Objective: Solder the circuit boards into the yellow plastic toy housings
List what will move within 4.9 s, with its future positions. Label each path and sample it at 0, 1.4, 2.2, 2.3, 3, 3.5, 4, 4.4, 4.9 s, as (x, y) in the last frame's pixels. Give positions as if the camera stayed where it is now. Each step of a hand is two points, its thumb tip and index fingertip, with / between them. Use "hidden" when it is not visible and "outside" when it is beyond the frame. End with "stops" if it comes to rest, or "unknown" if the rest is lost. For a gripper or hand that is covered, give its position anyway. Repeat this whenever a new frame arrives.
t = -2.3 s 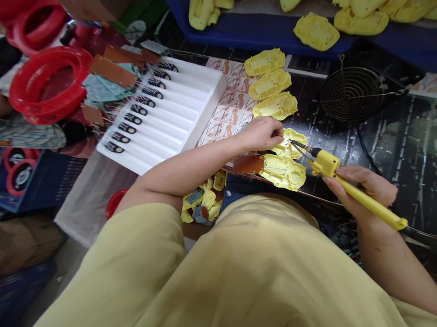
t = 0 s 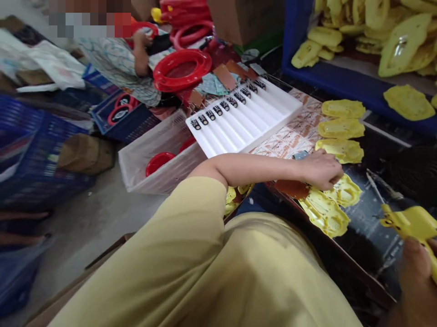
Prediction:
yellow soldering gun: hidden (413, 201) (399, 194) (399, 198) (398, 227) (421, 231) (400, 227) (397, 224) (411, 217)
yellow toy housing: (341, 151) (341, 151) (350, 170) stops
left hand: (325, 183)/(325, 188) (292, 29)/(299, 40) (333, 162)/(338, 164) (334, 162)/(340, 164) (334, 164)/(336, 166) (334, 164)/(337, 166) (335, 164)/(337, 166) (336, 163)/(338, 165) (340, 159)/(344, 162)

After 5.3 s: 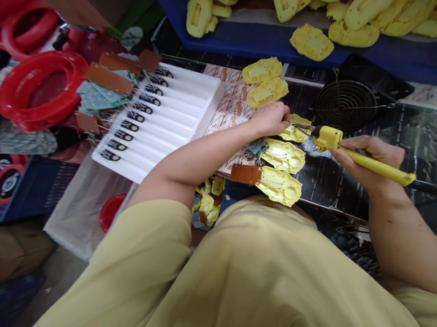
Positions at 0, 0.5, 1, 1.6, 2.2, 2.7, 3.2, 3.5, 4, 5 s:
yellow soldering gun: (343, 148) (357, 154) (340, 164) (344, 163) (349, 161) (355, 164) (353, 167) (353, 169) (359, 175) hidden
yellow toy housing: (279, 185) (279, 185) (279, 185) (279, 185) (279, 185) (250, 195) hidden hidden hidden hidden
yellow toy housing: (283, 156) (283, 156) (283, 156) (283, 156) (283, 156) (257, 166) hidden hidden hidden hidden
yellow toy housing: (294, 128) (294, 128) (294, 128) (294, 128) (292, 127) (249, 137) hidden hidden hidden hidden
yellow toy housing: (268, 92) (268, 92) (268, 92) (268, 92) (268, 92) (268, 92) (268, 92) (271, 90) (278, 159) (282, 166)
yellow toy housing: (262, 70) (262, 70) (262, 70) (262, 70) (262, 70) (262, 70) (262, 70) (263, 69) (281, 130) (283, 137)
yellow toy housing: (311, 43) (311, 43) (311, 43) (311, 43) (311, 43) (311, 43) (311, 43) (311, 43) (311, 43) (279, 101)
brown and teal circuit board: (256, 146) (256, 146) (256, 146) (256, 146) (256, 146) (233, 171) hidden hidden hidden hidden
left hand: (281, 124)/(286, 124) (280, 124)/(285, 124) (279, 129)/(284, 128) (279, 130)/(284, 129) (282, 130)/(287, 116) (236, 182)/(245, 164) (220, 207)/(220, 204) (262, 102)/(268, 86) (281, 154)/(283, 130) (265, 112)/(278, 105)
right hand: (326, 150)/(335, 147) (334, 155)/(353, 137) (325, 162)/(337, 149) (325, 163)/(336, 165) (335, 161)/(348, 147) (341, 163)/(359, 152) (339, 169)/(360, 155) (330, 171)/(346, 163) (335, 173)/(349, 167) unknown

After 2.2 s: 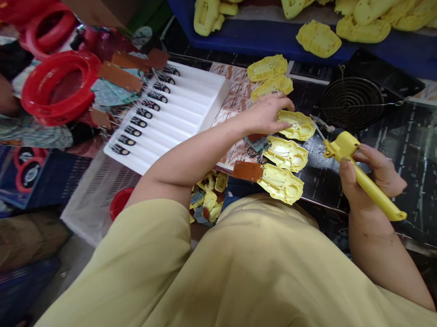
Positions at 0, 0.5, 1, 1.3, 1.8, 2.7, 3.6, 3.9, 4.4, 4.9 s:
yellow soldering gun: (352, 160) (359, 163) (357, 166) (357, 169) (363, 175) hidden (329, 168) (332, 165) (339, 162) (332, 166)
yellow toy housing: (281, 183) (251, 191) hidden hidden hidden hidden hidden hidden hidden hidden
yellow toy housing: (286, 153) (261, 162) hidden hidden hidden hidden hidden hidden hidden hidden
yellow toy housing: (296, 125) (252, 135) hidden hidden hidden hidden hidden hidden hidden hidden
yellow toy housing: (272, 87) (272, 87) (272, 87) (275, 87) (280, 157) (284, 164) stops
yellow toy housing: (267, 67) (267, 67) (267, 67) (268, 67) (285, 128) (285, 135) stops
yellow toy housing: (318, 39) (318, 39) (318, 39) (318, 39) (318, 39) (283, 99) (271, 113) stops
brown and teal circuit board: (258, 143) (235, 169) hidden hidden hidden hidden hidden hidden hidden hidden
brown and teal circuit board: hidden hidden hidden hidden hidden hidden hidden (119, 74) (143, 94) (168, 115)
left hand: (286, 129)/(291, 114) (238, 179)/(248, 161) (221, 203)/(222, 200) (266, 100)/(272, 84) (284, 152)/(286, 128) (269, 110)/(282, 104) (145, 88)/(155, 89) (145, 100)/(146, 97) (130, 98)/(138, 101) (154, 87)/(158, 87)
right hand: (338, 160)/(352, 146) (345, 162)/(364, 151) (342, 168)/(364, 154) (333, 170)/(350, 163) (339, 172)/(353, 167) unknown

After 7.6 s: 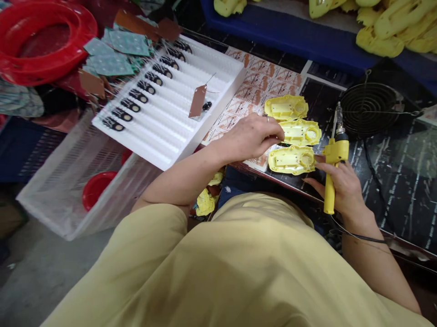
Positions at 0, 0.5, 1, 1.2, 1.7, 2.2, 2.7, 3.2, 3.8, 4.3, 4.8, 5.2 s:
yellow soldering gun: (334, 162) (353, 179) (352, 205) (345, 200) (360, 200) (357, 202) (340, 206) (356, 206) (354, 182) (354, 154) (321, 129) (362, 164)
yellow toy housing: (300, 133) (300, 133) (300, 133) (300, 133) (300, 133) (300, 133) (300, 133) (300, 133) (300, 133) (300, 133) (295, 137) (301, 144)
brown and teal circuit board: (197, 101) (197, 101) (197, 101) (197, 101) (197, 101) (197, 101) (197, 101) (197, 101) (198, 103) (199, 106) (251, 89) hidden
left hand: (278, 137)/(280, 141) (286, 152)/(287, 156) (285, 154)/(284, 158) (285, 154)/(284, 158) (286, 154)/(285, 158) (288, 155)/(286, 160) (288, 157)/(284, 162) (287, 153)/(286, 156) (229, 83)/(229, 80) (225, 97)/(216, 96) (275, 89)/(268, 96) (292, 137)/(297, 141)
right hand: (304, 176)/(310, 166) (316, 182)/(320, 179) (340, 202)/(364, 192) (330, 199)/(341, 196) (335, 198)/(348, 200) (336, 203)/(355, 202) (328, 202)/(332, 208) (338, 204)/(350, 201) (337, 188)/(368, 167) (323, 164)/(346, 135) (300, 141)/(304, 134) (333, 171)/(338, 158)

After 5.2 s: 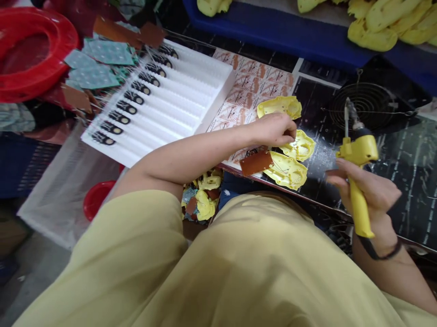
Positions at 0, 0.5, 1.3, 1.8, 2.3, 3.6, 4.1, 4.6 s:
yellow soldering gun: (357, 166) (341, 194) (343, 191) (342, 185) (346, 185) hidden (338, 160) (344, 157)
brown and teal circuit board: hidden hidden hidden hidden hidden (103, 25) (112, 29) (234, 121)
left hand: (287, 139)/(292, 142) (282, 140)/(286, 142) (283, 141)/(287, 143) (282, 140)/(288, 141) (281, 141)/(286, 143) (197, 60)/(209, 64) (120, 16)/(126, 27) (237, 63)/(237, 77)
right hand: (328, 174)/(333, 160) (325, 191)/(336, 186) (329, 189)/(340, 188) (327, 183)/(337, 188) (328, 180)/(340, 186) unknown

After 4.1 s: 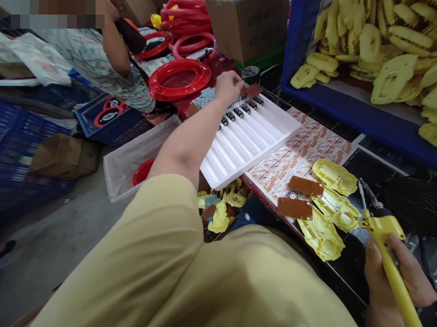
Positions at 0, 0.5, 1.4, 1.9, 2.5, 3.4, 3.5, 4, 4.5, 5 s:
yellow soldering gun: (387, 245) (400, 246) outside (436, 263) (406, 230) (421, 242) (420, 244) (396, 238) (383, 231) (387, 234)
brown and teal circuit board: (240, 88) (304, 172) (341, 203) (303, 173) hidden hidden hidden (304, 176) stops
left hand: (246, 81)/(244, 85) (317, 132)/(312, 138) (389, 173)/(375, 175) (328, 168)/(333, 169) (331, 170)/(335, 172) (330, 172)/(336, 173) (331, 172)/(336, 173) (326, 175)/(332, 176) stops

